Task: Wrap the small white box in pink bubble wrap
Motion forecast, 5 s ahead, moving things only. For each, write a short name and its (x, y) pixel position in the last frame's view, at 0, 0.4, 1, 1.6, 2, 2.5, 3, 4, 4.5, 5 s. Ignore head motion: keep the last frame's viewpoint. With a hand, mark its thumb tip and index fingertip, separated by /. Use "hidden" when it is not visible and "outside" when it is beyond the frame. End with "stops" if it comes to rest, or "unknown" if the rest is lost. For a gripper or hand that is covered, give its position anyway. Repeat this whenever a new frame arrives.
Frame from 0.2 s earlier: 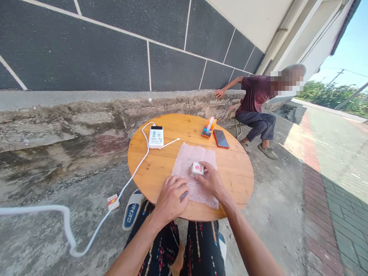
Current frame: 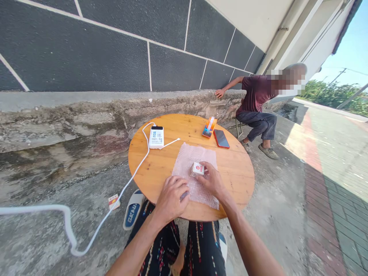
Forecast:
small white box with red print: (198, 169) (198, 169) (200, 171) (201, 184) (202, 183) (202, 183) (202, 183) (202, 183) (198, 183) (196, 183)
left hand: (188, 194)/(191, 194) (188, 194)/(190, 194) (190, 196)/(195, 186) (190, 192)/(192, 194) (191, 178)/(191, 181) (191, 178)/(190, 181) (195, 176)/(194, 179) (194, 177)/(193, 181) (194, 177)/(194, 180) (177, 182)/(173, 184)
right hand: (199, 176)/(200, 164) (201, 177)/(202, 162) (208, 194)/(202, 194) (218, 199)/(213, 199) (213, 181)/(211, 181) (214, 182)/(213, 183) (214, 181)/(214, 184) (224, 190)/(219, 186) (204, 190)/(196, 185) (204, 189)/(196, 185)

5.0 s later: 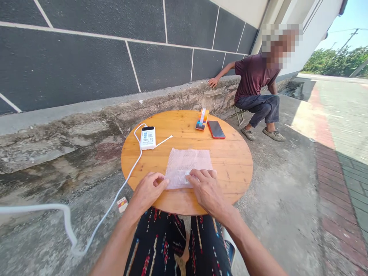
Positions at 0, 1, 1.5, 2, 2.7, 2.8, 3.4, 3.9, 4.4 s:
left hand: (168, 180)/(165, 182) (174, 182)/(172, 188) (177, 178)/(174, 182) (180, 177)/(174, 177) (180, 177)/(178, 180) (180, 177)/(178, 180) (184, 172)/(184, 176) (185, 180)/(187, 178) (187, 184)/(194, 178)

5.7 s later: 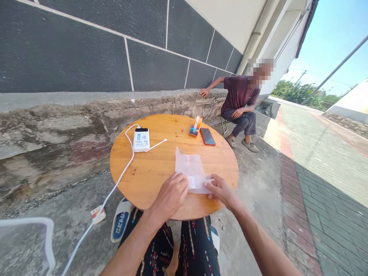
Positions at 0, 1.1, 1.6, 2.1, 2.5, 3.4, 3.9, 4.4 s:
pink bubble wrap sheet: (192, 173) (190, 171) (188, 169) (188, 170) (185, 169) (184, 168) (185, 167) (186, 172)
left hand: (187, 186)/(187, 192) (187, 185)/(186, 191) (188, 185)/(187, 191) (187, 186)/(187, 192) (187, 186)/(188, 191) (186, 185)/(191, 189) (184, 186)/(191, 187) (181, 168)/(183, 173)
right hand: (203, 183)/(205, 182) (197, 180)/(202, 182) (198, 181)/(200, 180) (196, 177)/(197, 176) (193, 177)/(193, 168) (194, 183)/(191, 171) (192, 186)/(189, 171) (192, 188)/(190, 172)

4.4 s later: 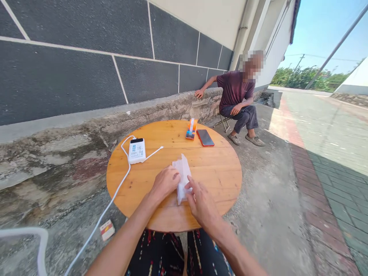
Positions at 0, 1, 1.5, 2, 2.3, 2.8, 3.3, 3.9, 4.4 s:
left hand: (178, 175)/(180, 180) (180, 177)/(176, 180) (179, 178)/(177, 182) (176, 191)/(185, 176) (182, 199)/(190, 185) (184, 198)/(189, 196) (184, 198)/(189, 195) (183, 201)/(188, 194) (181, 199)/(189, 191)
right hand: (190, 195)/(186, 178) (191, 194)/(184, 179) (190, 191)/(182, 177) (189, 191)/(182, 174) (190, 191)/(184, 170) (192, 193)/(186, 175) (188, 197)/(183, 177) (188, 198)/(182, 186) (194, 195)/(182, 186)

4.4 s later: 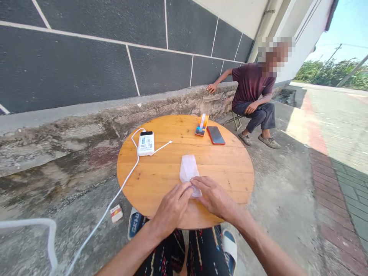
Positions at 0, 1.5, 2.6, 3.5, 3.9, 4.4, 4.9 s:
small white box with red print: (194, 191) (191, 179) (188, 190) stops
pink bubble wrap sheet: (190, 174) (191, 177) (188, 188) stops
left hand: (187, 198)/(195, 190) (188, 184)/(187, 171) (189, 194)/(190, 185) (186, 195)/(189, 186) (186, 196)/(189, 186) (187, 195)/(189, 187) (188, 194)/(187, 181)
right hand: (200, 195)/(189, 184) (193, 185)/(190, 179) (194, 182)/(189, 180) (186, 176)/(188, 175) (182, 172)/(183, 166) (186, 170)/(186, 166) (190, 178)/(190, 174)

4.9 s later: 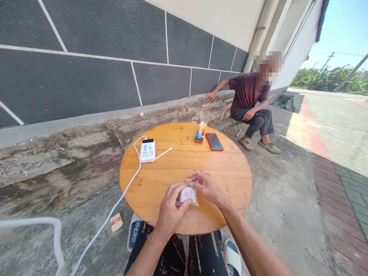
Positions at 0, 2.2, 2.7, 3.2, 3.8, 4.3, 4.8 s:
left hand: (188, 198)/(187, 186) (186, 201)/(184, 188) outside unknown

